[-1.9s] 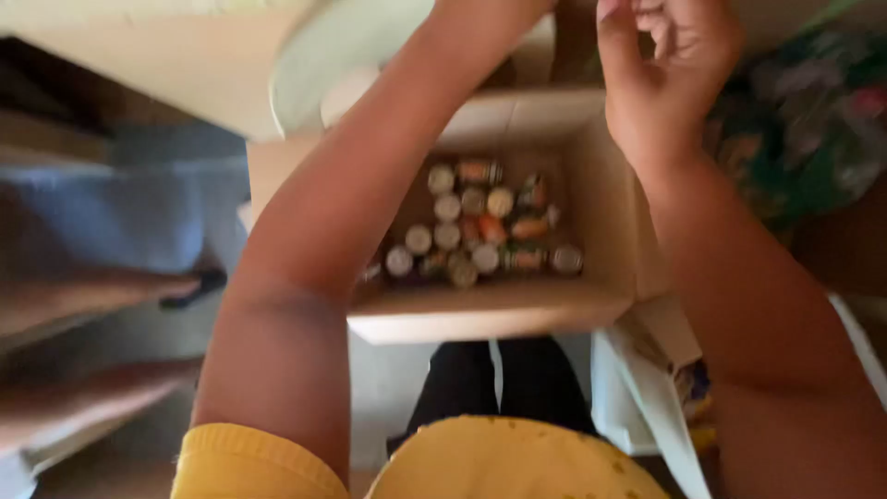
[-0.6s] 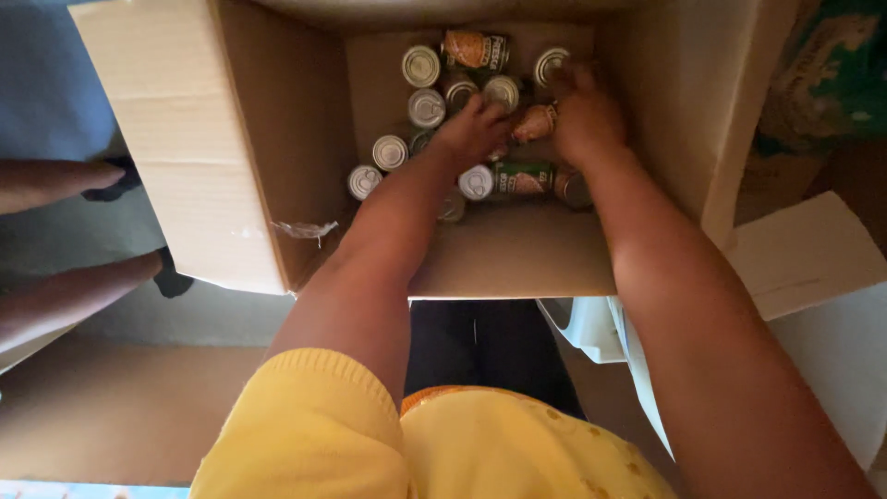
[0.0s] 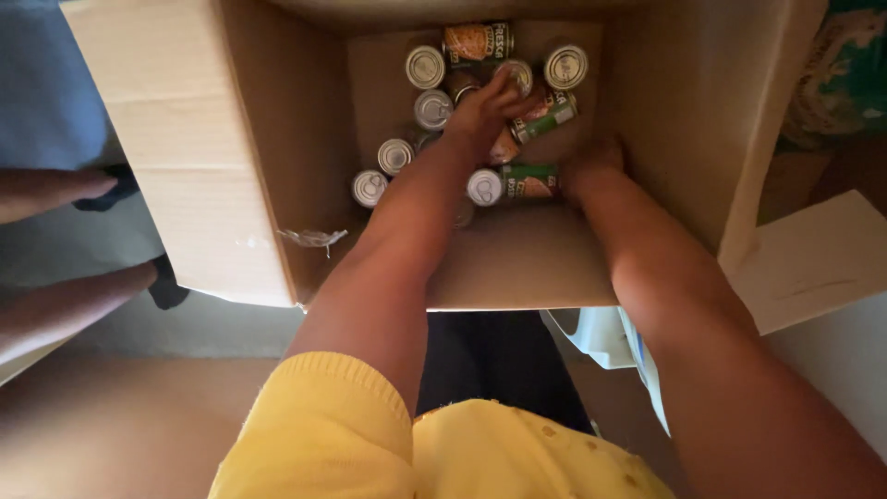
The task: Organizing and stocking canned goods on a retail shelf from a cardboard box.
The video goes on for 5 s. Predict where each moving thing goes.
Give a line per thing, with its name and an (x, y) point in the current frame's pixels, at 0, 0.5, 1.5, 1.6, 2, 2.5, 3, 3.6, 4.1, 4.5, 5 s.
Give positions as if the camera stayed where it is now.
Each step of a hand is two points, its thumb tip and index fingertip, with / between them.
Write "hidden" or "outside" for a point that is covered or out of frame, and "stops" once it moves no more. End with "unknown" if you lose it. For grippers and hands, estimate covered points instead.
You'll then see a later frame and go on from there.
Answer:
red Lucky 7 can: (571, 183) (563, 173) (793, 112) outside hidden hidden hidden hidden hidden hidden hidden
yellow Argentina meat loaf can: hidden hidden (554, 148) (590, 161) hidden hidden hidden hidden hidden hidden hidden
left hand: (491, 152)/(530, 105) (502, 162)/(533, 123) (518, 175)/(500, 113) (528, 159)/(504, 62) unknown
right hand: (561, 189)/(561, 162) (557, 163)/(541, 142) (688, 71)/outside (770, 13)/outside unknown

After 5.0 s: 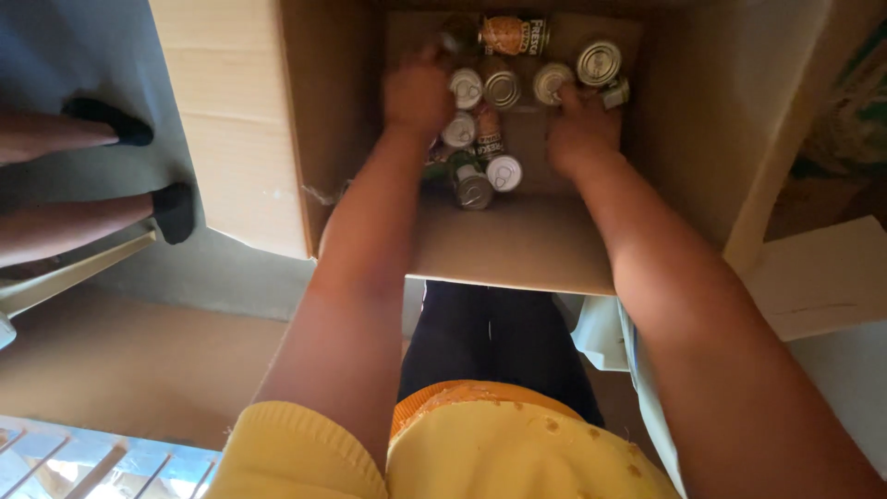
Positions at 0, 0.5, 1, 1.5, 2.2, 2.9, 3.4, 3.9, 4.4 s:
yellow Argentina meat loaf can: (431, 195) (431, 195) (431, 195) (420, 135) (442, 272) hidden hidden hidden hidden
left hand: (440, 98)/(441, 76) (435, 72)/(410, 35) (443, 69)/(439, 66) (452, 119)/(450, 89) (496, 87)/(457, 95) unknown
right hand: (551, 141)/(550, 113) (545, 145)/(553, 105) (560, 129)/(562, 71) (531, 106)/(535, 56) (494, 142)/(478, 92) unknown

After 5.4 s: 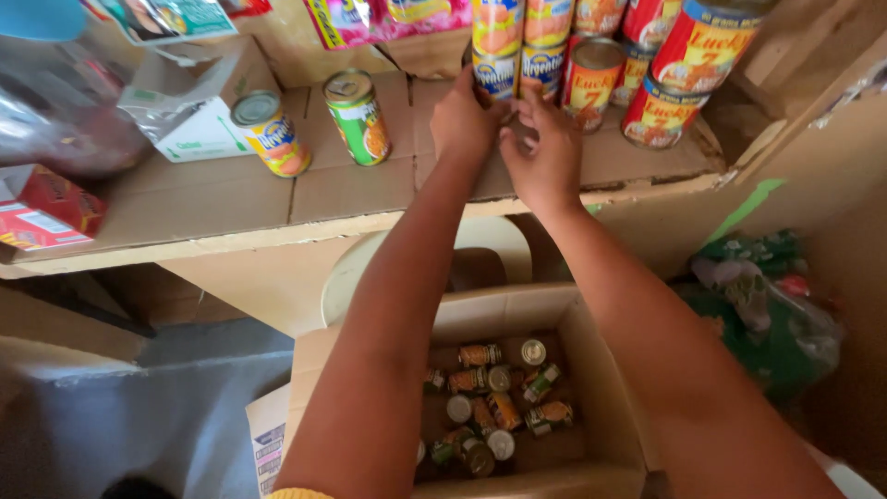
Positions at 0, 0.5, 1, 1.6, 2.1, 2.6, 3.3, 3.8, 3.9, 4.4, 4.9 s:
yellow Argentina meat loaf can: (495, 75) hidden hidden hidden hidden hidden (512, 55) (512, 55) (512, 55) (512, 55) hidden
yellow Argentina meat loaf can: (498, 25) hidden hidden hidden hidden hidden outside stops
yellow Argentina meat loaf can: (503, 409) (503, 409) (503, 409) (495, 406) (490, 404) (482, 355) (494, 116) (497, 107) (513, 107) (535, 104) (504, 33)
yellow Argentina meat loaf can: (272, 134) (272, 134) hidden hidden hidden hidden (281, 104) (383, 122) (423, 118) (480, 109) (492, 127)
right hand: (503, 133)/(527, 79) (513, 179)/(521, 167) (491, 343)/(489, 326) (530, 399)/(515, 388) (525, 403)/(516, 391) (483, 395)/(472, 349) (476, 147)/(495, 106) (483, 147)/(510, 95) (498, 140)/(532, 73) (505, 134)/(562, 66) (495, 78)/(536, 1)

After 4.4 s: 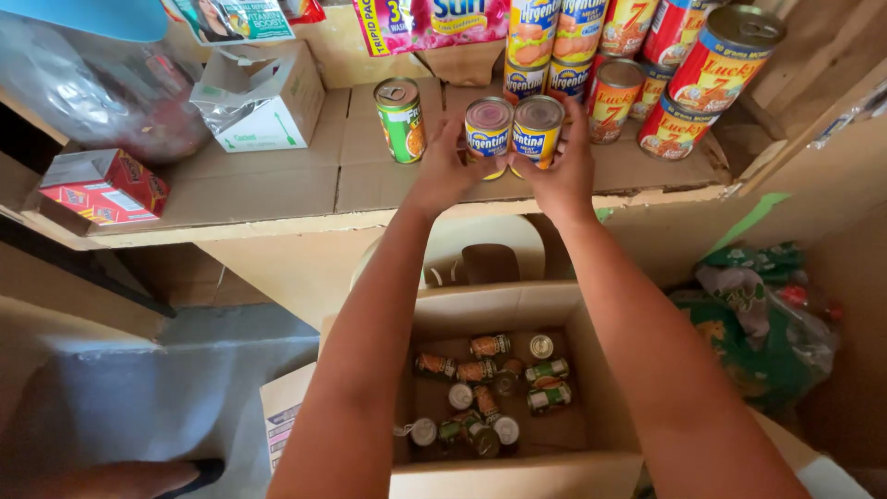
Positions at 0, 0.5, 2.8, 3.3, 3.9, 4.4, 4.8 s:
yellow Argentina meat loaf can: (535, 134) (506, 80) hidden hidden hidden hidden hidden
yellow Argentina meat loaf can: (486, 136) (496, 152) hidden hidden hidden hidden (522, 81)
green Fresca tuna can: (509, 376) (509, 376) hidden (474, 358) (458, 353) (433, 346) (401, 271)
green Fresca tuna can: (549, 398) (549, 398) (549, 398) (506, 400) (519, 401) (499, 358) (524, 264)
right hand: (510, 156)/(564, 96) (500, 110)/(538, 44) (503, 337)/(506, 333) (512, 395)/(505, 390) (517, 405)/(508, 384) (506, 379)/(512, 346) (529, 265)/(529, 227)

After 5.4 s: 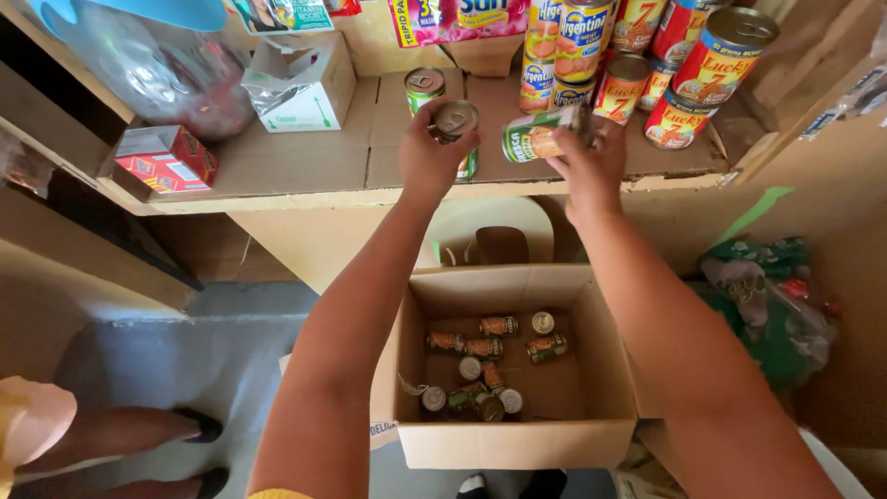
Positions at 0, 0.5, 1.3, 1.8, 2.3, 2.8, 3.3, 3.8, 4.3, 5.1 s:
green Fresca tuna can: (456, 137) (453, 144) (461, 149) (458, 149) (486, 131) (513, 70) (515, 79) hidden hidden hidden
green Fresca tuna can: (543, 136) (520, 158) (486, 80) (463, 76) (489, 57) (513, 7) (513, 28) hidden hidden hidden
left hand: (478, 135)/(448, 101) (472, 178)/(440, 143) (482, 182)/(445, 138) (481, 173)/(449, 134) (501, 147)/(473, 125) (509, 92)/(489, 83) (513, 100)/(489, 85) unknown
right hand: (560, 131)/(582, 120) (534, 180)/(550, 134) (483, 130)/(491, 84) (468, 126)/(467, 91) (493, 115)/(503, 69) (518, 136)/(522, 102) (513, 159)/(517, 113) (535, 222)/(527, 214) (557, 342)/(557, 313) (537, 347)/(557, 324)

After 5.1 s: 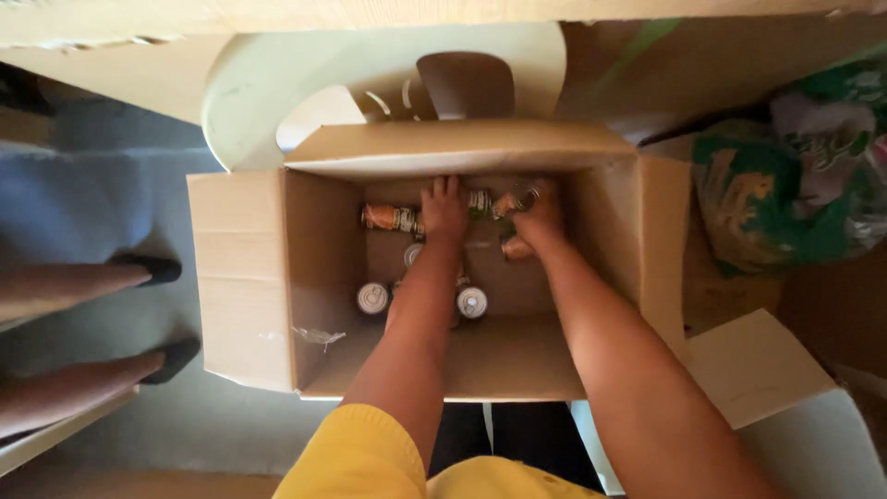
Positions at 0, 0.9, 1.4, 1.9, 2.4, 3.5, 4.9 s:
green Fresca tuna can: (468, 201) (362, 263) outside outside outside outside outside
green Fresca tuna can: (516, 202) (524, 299) outside hidden hidden hidden hidden
left hand: (465, 200)/(464, 179) (358, 286)/(386, 208) outside outside outside outside outside
right hand: (506, 209)/(538, 177) (579, 208)/(655, 26) outside outside unknown

